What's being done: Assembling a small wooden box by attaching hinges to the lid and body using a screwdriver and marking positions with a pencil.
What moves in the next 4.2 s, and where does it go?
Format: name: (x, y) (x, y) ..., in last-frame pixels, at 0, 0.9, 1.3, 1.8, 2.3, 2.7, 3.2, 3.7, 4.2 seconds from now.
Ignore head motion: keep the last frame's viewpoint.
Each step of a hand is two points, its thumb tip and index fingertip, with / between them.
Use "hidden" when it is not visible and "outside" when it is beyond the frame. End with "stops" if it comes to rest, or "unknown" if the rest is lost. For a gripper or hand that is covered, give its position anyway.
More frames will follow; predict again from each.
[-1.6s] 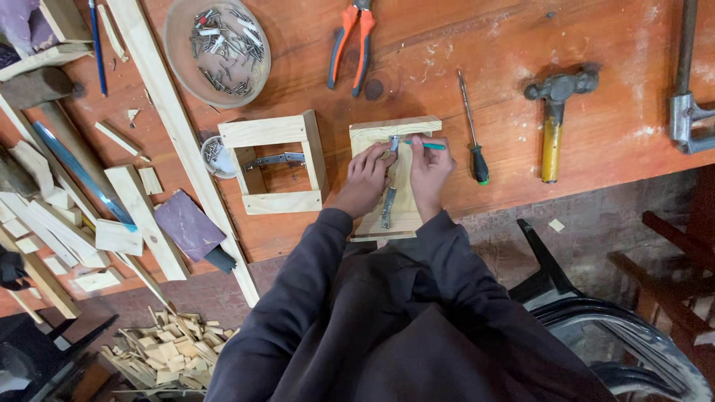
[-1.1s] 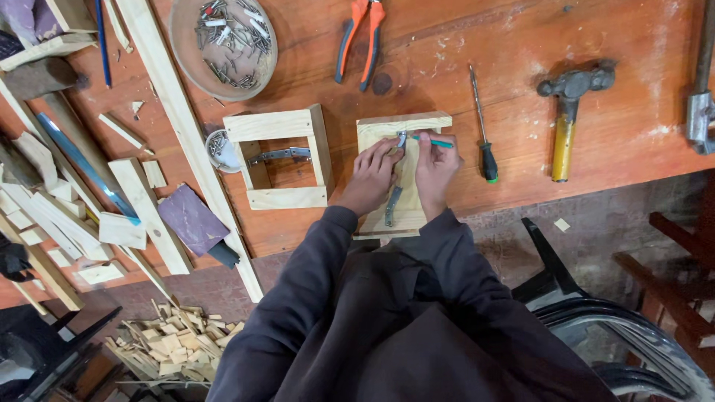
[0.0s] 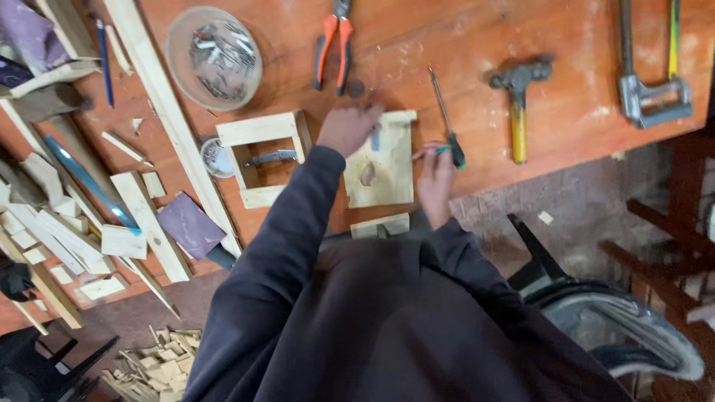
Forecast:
green pencil: (432, 152) (412, 145) (406, 145) (404, 148) (403, 148) (401, 151) (399, 151) (399, 151) (423, 154)
small wooden panel with hinge: (378, 123) (375, 152) stops
left hand: (375, 127)/(377, 112) (382, 154)/(379, 136) (378, 149)/(376, 134) (376, 149)/(375, 136) stops
right hand: (432, 148)/(424, 146) (402, 140)/(411, 141) (394, 142)/(400, 143) (396, 143)/(398, 145) (395, 143)/(397, 145) (392, 145)/(393, 148) (391, 145)/(391, 148) (392, 145)/(392, 148) (413, 147)/(415, 152)

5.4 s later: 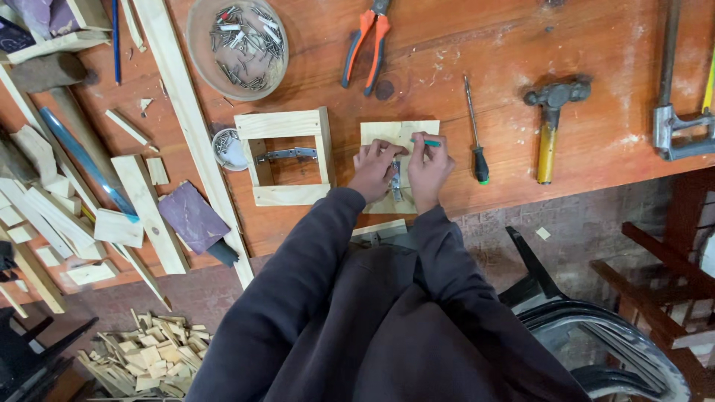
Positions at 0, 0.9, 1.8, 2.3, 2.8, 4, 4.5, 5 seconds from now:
green pencil: (427, 142) (427, 142) (444, 146) (453, 157) (453, 157) (453, 157) (459, 133) (439, 180)
small wooden panel with hinge: (397, 172) (397, 173) (398, 172) (431, 70) stops
small wooden panel with hinge: (379, 230) (379, 230) (379, 230) (389, 226) (386, 227) (383, 219) (426, 221) (425, 224)
wooden board with knot: (400, 162) (400, 162) (400, 162) (400, 162) (400, 162) (400, 162) (402, 153) (399, 146)
left hand: (397, 169)/(404, 155) (397, 171)/(404, 152) (396, 169)/(397, 154) (368, 236)/(372, 218) (371, 230)/(374, 219) (361, 224)/(360, 212) (409, 215)/(414, 207) (405, 223)/(407, 214)
right hand: (420, 136)/(420, 141) (419, 135)/(420, 141) (433, 138)/(434, 141) (433, 186)/(437, 189) (394, 227)/(399, 215) (446, 123)/(467, 128) (446, 146)/(455, 156) (426, 177)/(431, 177)

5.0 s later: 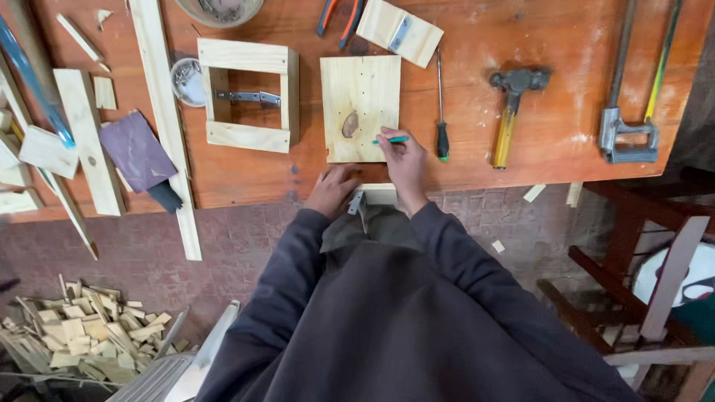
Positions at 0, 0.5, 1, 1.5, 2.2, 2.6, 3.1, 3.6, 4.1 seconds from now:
green pencil: (391, 140) (392, 142) (392, 139) (392, 142) (398, 140) (397, 138) (398, 140) (470, 111) (470, 111)
black and green screwdriver: (441, 115) (441, 115) (441, 115) (441, 115) (441, 115) (441, 115) (441, 115) (441, 115) (459, 123)
small wooden panel with hinge: (377, 195) (365, 193) (366, 191) (365, 191) (373, 144) (371, 146) (371, 146) (376, 142) (381, 138)
left hand: (357, 192)/(361, 184) (349, 189)/(350, 183) (349, 189)/(353, 181) (348, 189)/(352, 180) (357, 148)/(359, 135) (359, 147)/(360, 135) (356, 146)/(359, 134) (362, 137)/(355, 133) (370, 141)/(367, 136)
right hand: (380, 137)/(385, 138) (384, 137)/(388, 141) (386, 135)/(389, 137) (385, 137)/(385, 140) (390, 134)/(395, 136) (391, 133)/(394, 136) (392, 132)/(390, 139) (451, 112)/(478, 102) (459, 134)/(473, 132)

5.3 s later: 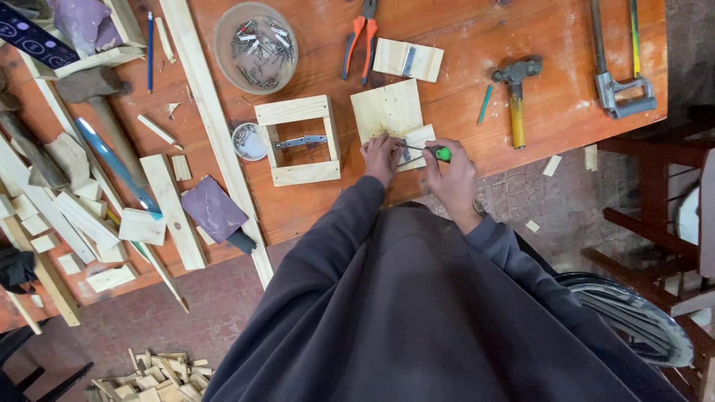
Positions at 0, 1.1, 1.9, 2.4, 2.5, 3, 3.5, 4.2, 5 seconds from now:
black and green screwdriver: (426, 150) (408, 159) (415, 155) (432, 150) (430, 150) (428, 155) (424, 161) (423, 164) (417, 156)
right hand: (423, 150)/(435, 144) (412, 171)/(409, 172) (435, 162)/(430, 164) (434, 159)/(442, 144) (432, 159)/(435, 145) (432, 164)/(433, 151) (429, 172)/(429, 161) (422, 174)/(422, 163) (433, 164)/(431, 165)

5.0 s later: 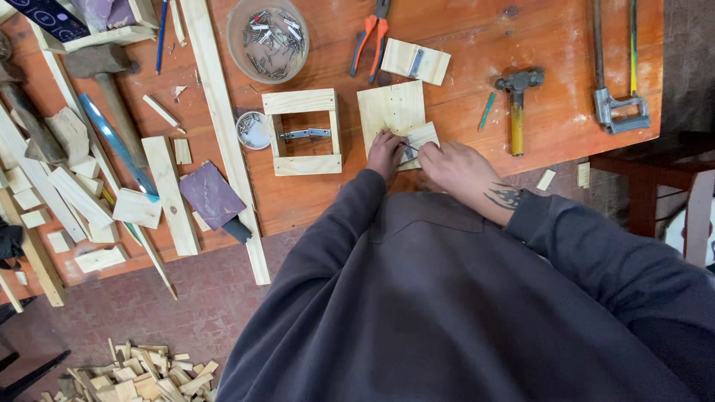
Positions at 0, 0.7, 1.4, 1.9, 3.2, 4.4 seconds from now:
black and green screwdriver: (418, 151) (420, 153) (439, 156) (433, 154) (406, 141) (430, 150)
right hand: (433, 161)/(431, 161) (409, 170)/(416, 134) (438, 159)/(458, 170) (435, 153)/(460, 173) (415, 150)/(414, 153) (442, 154)/(445, 155)

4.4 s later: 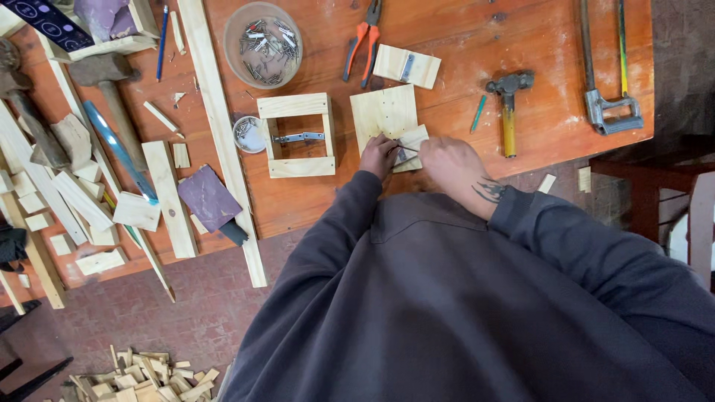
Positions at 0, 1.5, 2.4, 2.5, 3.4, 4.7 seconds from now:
black and green screwdriver: (418, 152) (475, 152) (440, 146) (439, 150) (430, 156) (405, 153)
left hand: (398, 150)/(398, 145) (398, 145)/(392, 143) (248, 136)/(240, 128) (274, 144)/(274, 138) (400, 151)/(402, 148) (402, 154)/(403, 149)
right hand: (430, 155)/(432, 156) (487, 163)/(494, 155) (440, 149)/(454, 139) (437, 155)/(448, 146) (429, 160)/(443, 155) (409, 164)/(410, 168)

